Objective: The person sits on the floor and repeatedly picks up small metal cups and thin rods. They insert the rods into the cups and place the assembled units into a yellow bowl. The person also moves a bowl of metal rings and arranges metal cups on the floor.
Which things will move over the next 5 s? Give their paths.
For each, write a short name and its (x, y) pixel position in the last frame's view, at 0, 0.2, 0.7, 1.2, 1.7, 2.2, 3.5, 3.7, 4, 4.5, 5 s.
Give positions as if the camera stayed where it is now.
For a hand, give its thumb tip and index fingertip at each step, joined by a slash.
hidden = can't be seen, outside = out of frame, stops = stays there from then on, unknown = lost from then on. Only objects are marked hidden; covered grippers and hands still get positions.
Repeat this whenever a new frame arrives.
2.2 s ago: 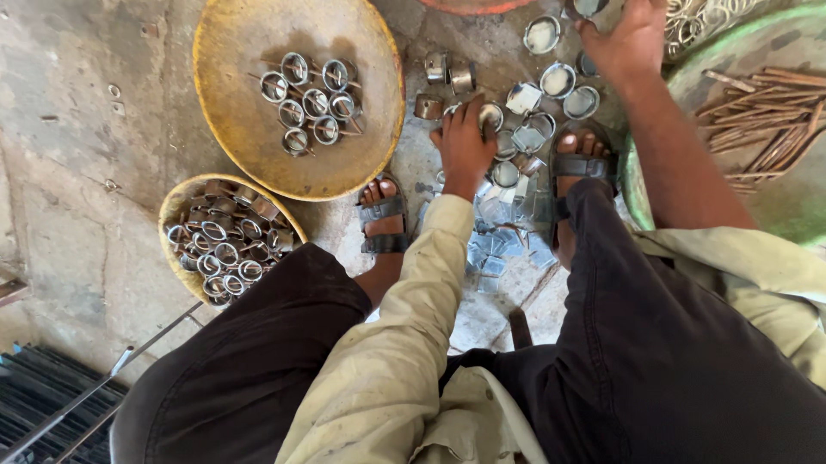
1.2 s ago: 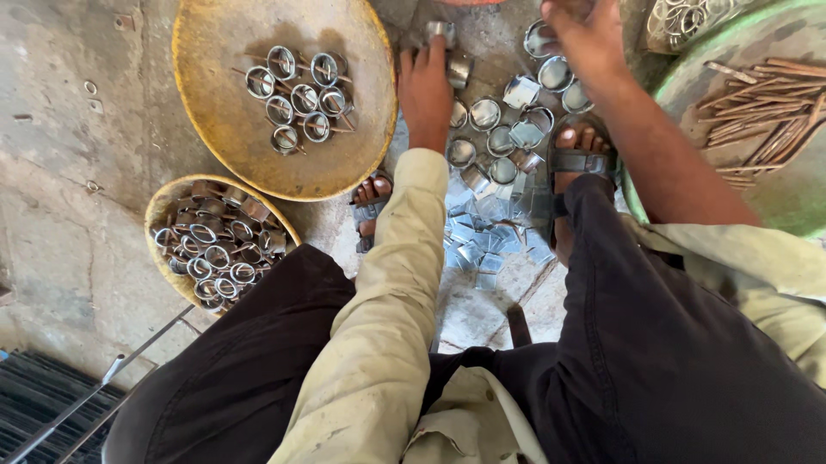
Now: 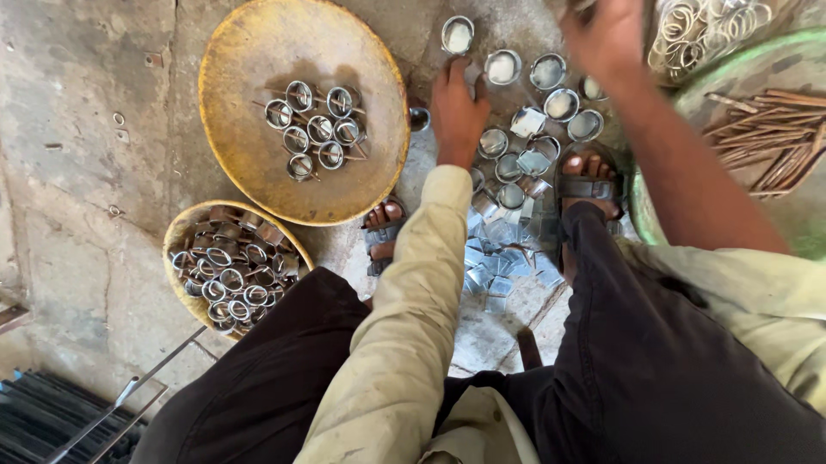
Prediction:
metal cup: (581, 6) (637, 10) stops
metal cup: (547, 71) (563, 74) (583, 21) stops
metal cup: (502, 67) (541, 50) stops
metal cup: (417, 119) (432, 100) (437, 93) (499, 61) (504, 41) stops
metal cup: (594, 86) (594, 86) (641, 77) (619, 63) (640, 21) stops
metal cup: (561, 104) (561, 104) (561, 104) (561, 104) (588, 93) (585, 87) (584, 57) stops
metal cup: (481, 134) (481, 134) (481, 134) (483, 130) (485, 126) (513, 75) stops
metal cup: (485, 172) (485, 172) (485, 172) (486, 162) (487, 150) (489, 134) (499, 106) stops
metal cup: (527, 122) (527, 122) (527, 122) (527, 122) (527, 122) (527, 122) (616, 38) stops
metal cup: (585, 125) (585, 125) (585, 125) (585, 125) hidden hidden hidden (610, 118) (624, 96) (634, 65) (634, 65)
metal cup: (510, 168) (510, 168) (510, 168) (510, 168) (510, 168) (510, 168) (510, 168) (510, 168) (519, 149) (462, 99) (462, 99)
metal cup: (541, 153) (541, 153) (541, 153) (541, 153) (541, 153) (541, 153) (541, 153) (541, 153) (541, 153) (553, 149) (596, 94)
left hand: (483, 81)/(466, 58) (478, 114)/(450, 76) (471, 116)/(449, 85) (513, 103)/(517, 67) (483, 131)/(467, 118) (499, 126)/(480, 110) (482, 123)/(458, 112) (517, 161)/(499, 154) (510, 153)/(495, 143) (512, 174)/(478, 174) (475, 165)/(445, 139)
right hand: (563, 15)/outside (548, 96)/(557, 55) (609, 75)/(610, 71) (608, 76)/(640, 33) (596, 93)/(607, 83) (566, 97)/(579, 72) (589, 90)/(576, 73) (617, 106)/(630, 77) (640, 89)/(652, 78) (544, 160)/(555, 131) (575, 114)/(589, 82)

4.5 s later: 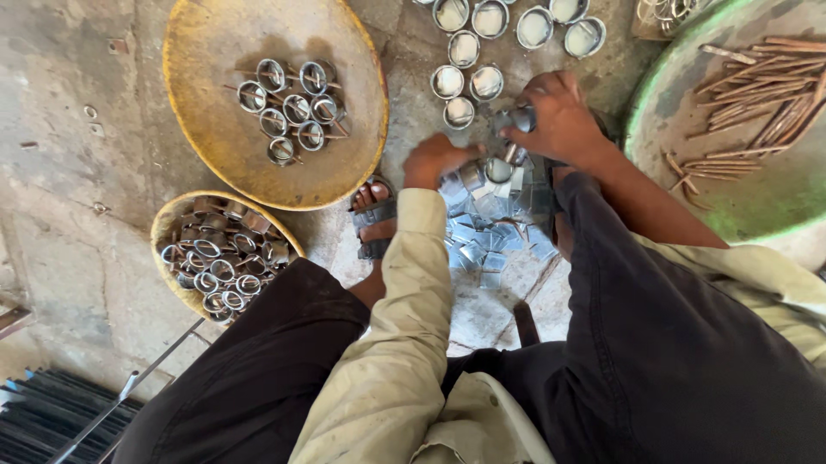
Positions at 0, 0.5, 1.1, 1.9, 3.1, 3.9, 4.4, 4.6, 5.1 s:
metal cup: (447, 81) (447, 81) (447, 81) (447, 81) (447, 81) (461, 79) stops
metal cup: (458, 112) (458, 112) (458, 112) (458, 112) (458, 112) (431, 83) stops
metal cup: (516, 121) (552, 58) (559, 37) stops
metal cup: hidden hidden (471, 113) (455, 107) (450, 107) (469, 107) stops
metal cup: hidden (519, 112) (518, 107) (531, 65) stops
metal cup: (522, 145) (522, 145) (522, 145) (525, 100) (513, 101) stops
metal cup: (498, 169) (498, 169) (498, 169) (500, 167) (493, 124) stops
bunch of metal rings: hidden hidden hidden hidden outside (642, 2) (545, 69) (515, 110) (521, 86)
left hand: (480, 152)/(447, 156) (443, 147)/(410, 122) (474, 125)/(478, 100) (497, 166)/(482, 143) (458, 111)/(439, 101) (449, 88)/(410, 53) (497, 72)/(511, 56) (486, 84)/(497, 72) (476, 108)/(476, 91)
right hand: (510, 135)/(518, 104) (534, 82)/(545, 48) (530, 113)/(534, 96) (607, 62)/(612, 52) (620, 25)/outside (629, 23)/outside (557, 75)/(566, 48) (508, 100)/(503, 96) (503, 97)/(499, 90)

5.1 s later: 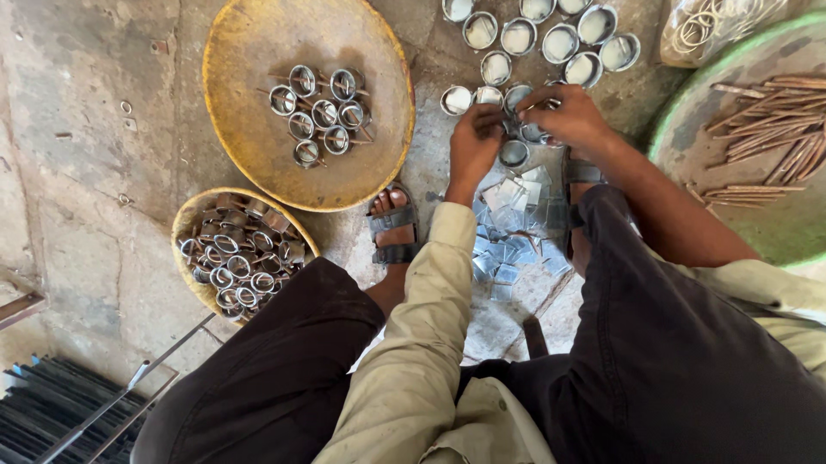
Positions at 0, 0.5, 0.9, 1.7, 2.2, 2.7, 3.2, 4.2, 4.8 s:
metal cup: (555, 93) (555, 93) (555, 93) (555, 93) (555, 93) (555, 93) (563, 95) (569, 82) (568, 87)
bunch of metal rings: (542, 108) (554, 102) (567, 108) (584, 95) (570, 106) (600, 83) (610, 68) (611, 71) (593, 74)
left hand: (496, 127)/(496, 110) (491, 115)/(490, 100) (481, 113)/(481, 102) (495, 106)/(493, 91) (521, 121)/(520, 112) (540, 123)/(542, 100) (545, 110)/(548, 98) (539, 110)/(553, 90) (522, 146)/(521, 129)
right hand: (524, 118)/(520, 111) (531, 113)/(538, 88) (548, 124)/(546, 104) (588, 80)/(575, 74) (558, 104)/(558, 98) (616, 69)/(601, 61) (608, 61)/(605, 50) (601, 67)/(602, 55) (582, 75)/(572, 54)

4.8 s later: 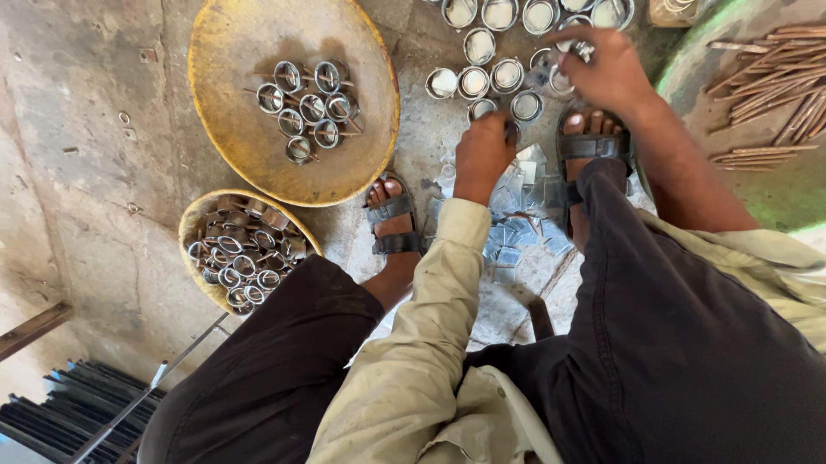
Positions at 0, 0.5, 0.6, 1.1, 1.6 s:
bunch of metal rings: (576, 57) (556, 85) (554, 92) (568, 86) (596, 67)
left hand: (511, 136)/(508, 118) (470, 85)/(463, 76) (463, 88)/(455, 78) (533, 94)/(532, 81) (460, 85)/(452, 84)
right hand: (564, 58)/(552, 38) (562, 115)/(549, 85) (563, 110)/(548, 87) (555, 84)/(555, 82) (579, 65)/(572, 57)

